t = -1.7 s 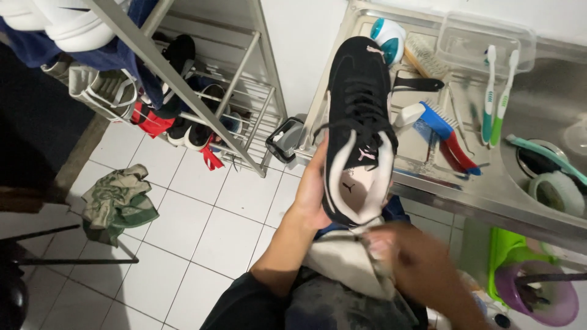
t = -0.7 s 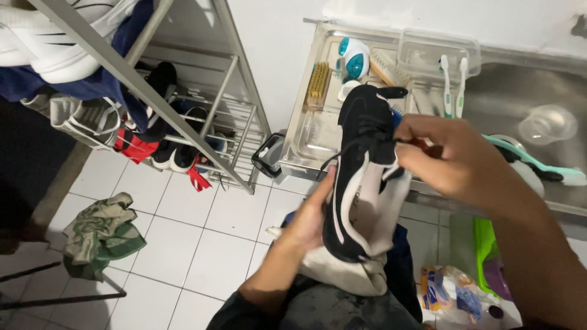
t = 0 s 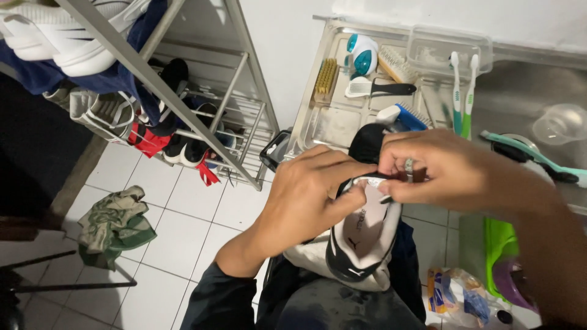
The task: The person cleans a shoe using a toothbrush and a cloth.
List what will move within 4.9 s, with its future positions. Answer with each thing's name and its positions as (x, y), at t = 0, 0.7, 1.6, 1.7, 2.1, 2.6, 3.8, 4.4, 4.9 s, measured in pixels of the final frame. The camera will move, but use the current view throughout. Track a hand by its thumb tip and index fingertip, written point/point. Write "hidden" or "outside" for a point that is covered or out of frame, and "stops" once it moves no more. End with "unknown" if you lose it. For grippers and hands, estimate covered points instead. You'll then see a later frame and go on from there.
black and pink Puma sneaker: (365, 204) (373, 226) (347, 165) (347, 162) (380, 163) (405, 146) (408, 153) (404, 161) (405, 162)
left hand: (369, 186)/(374, 170) (354, 173)/(374, 163) (320, 166)/(328, 163) (318, 171)/(325, 170) (333, 184)/(348, 185) (345, 184)/(347, 171) (331, 189)/(337, 173) (338, 183)/(337, 182) (342, 194)/(343, 189)
right hand: (384, 192)/(397, 196) (394, 186)/(386, 188) (394, 201)/(399, 145) (401, 192)/(399, 133) (437, 145)/(363, 119) (462, 163)/(413, 114) (432, 180)/(406, 152) (423, 183)/(397, 157) (418, 178)/(392, 156)

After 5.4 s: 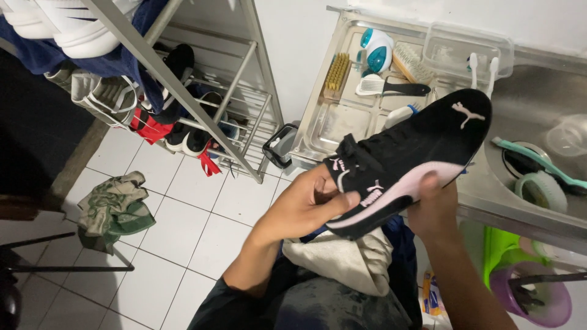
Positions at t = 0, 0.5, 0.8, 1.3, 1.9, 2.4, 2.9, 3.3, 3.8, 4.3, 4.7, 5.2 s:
black and pink Puma sneaker: (405, 163) (371, 147) (333, 114) (335, 106) (337, 105) (326, 94) (343, 118) (396, 138) (406, 141) (396, 132) (406, 132) (396, 139)
blue brush with red handle: (414, 110) (414, 110) (430, 134) (359, 213) (354, 244) (362, 267) (356, 290) (434, 161) (406, 185) (379, 231) (384, 201) (532, 140)
left hand: (352, 199)/(343, 194) (327, 188)/(328, 174) (302, 171)/(287, 185) (303, 147)/(332, 141) (279, 160)/(322, 179) (250, 158)/(317, 156) (255, 152)/(309, 180) (282, 162)/(358, 190) (295, 146)/(390, 158) (290, 138)/(384, 144) (289, 140)/(400, 144) (273, 124)/(367, 153)
right hand: (421, 169)/(395, 146) (423, 152)/(401, 134) (437, 137)/(456, 134) (373, 212)/(370, 207) (362, 238)/(355, 244) (363, 264)/(374, 278) (357, 273)/(379, 285) (454, 143)/(452, 163) (421, 141)/(423, 167) (377, 194)/(384, 205) (383, 161)/(406, 171) (543, 137)/(553, 90)

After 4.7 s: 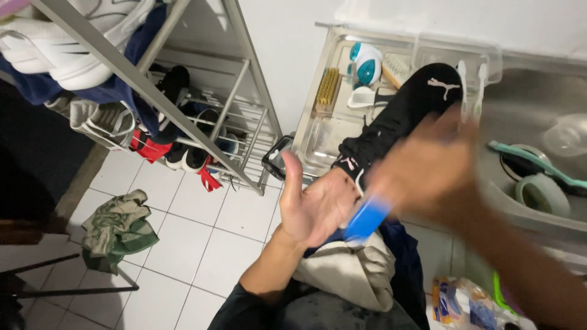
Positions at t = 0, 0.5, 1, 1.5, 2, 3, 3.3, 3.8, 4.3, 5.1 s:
black and pink Puma sneaker: (396, 138) (387, 145) (395, 125) (393, 124) (378, 132) (341, 158) (344, 155) (363, 153) (378, 140) (377, 116)
blue brush with red handle: (380, 206) (523, 140) (397, 210) (422, 179) (560, 67) (466, 160) (484, 139) (371, 180) (356, 212) (410, 183)
left hand: (283, 150)/(392, 150) (268, 136)/(359, 160) (273, 154)/(329, 193) (283, 184)/(368, 146) (264, 175)/(348, 140) (272, 93)/(301, 167) (278, 77)/(298, 162) (295, 81)/(317, 150) (290, 91)/(360, 141) (266, 136)/(345, 119)
right hand: (377, 167)/(400, 176) (536, 136)/(541, 90) (416, 169)/(429, 202) (447, 177)/(489, 130) outside/(586, 51) (489, 135)/(491, 150) (519, 123)/(516, 133) (390, 162)/(399, 182) (370, 191)/(383, 209) (441, 161)/(443, 177)

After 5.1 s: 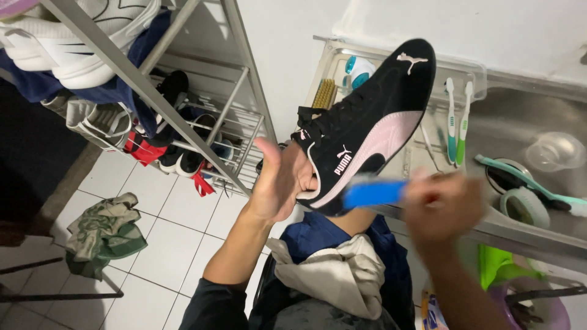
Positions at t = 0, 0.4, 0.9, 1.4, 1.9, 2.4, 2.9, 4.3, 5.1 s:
black and pink Puma sneaker: (367, 128) (358, 125) (335, 119) (342, 153) (352, 159) (352, 158) (335, 153) (345, 159) (349, 158)
blue brush with red handle: (396, 192) (353, 221) (329, 263) (333, 263) (341, 260) stops
white sponge block: hidden hidden (381, 144) (381, 144) (381, 144) (381, 144) (381, 144) (392, 174) (395, 173)
left hand: (263, 144)/(337, 131) (261, 151)/(334, 131) (296, 171)/(301, 146) (317, 192)/(287, 189) (336, 209)/(334, 206) (338, 210)/(337, 206) (326, 201)/(332, 196) (346, 211)/(349, 180) (353, 215)/(355, 180)
right hand: (426, 172)/(428, 188) (368, 192)/(378, 217) (333, 265)/(339, 260) (339, 269)/(339, 261) (368, 204)/(382, 163) (377, 193)/(390, 163) (437, 149)/(435, 136) (394, 178)/(399, 165) (393, 172)/(398, 158)

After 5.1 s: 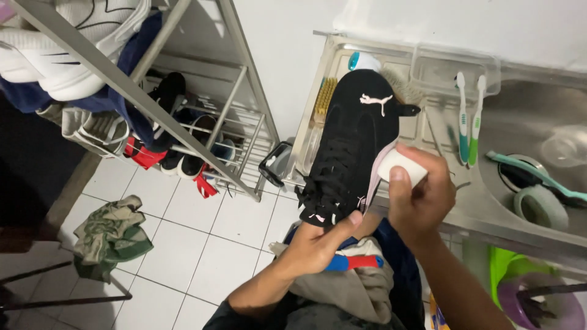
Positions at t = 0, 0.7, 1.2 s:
white sponge block: (402, 169) (408, 157) (404, 162)
right hand: (400, 168)/(404, 153) (408, 152)/(406, 139) (403, 154)/(402, 145)

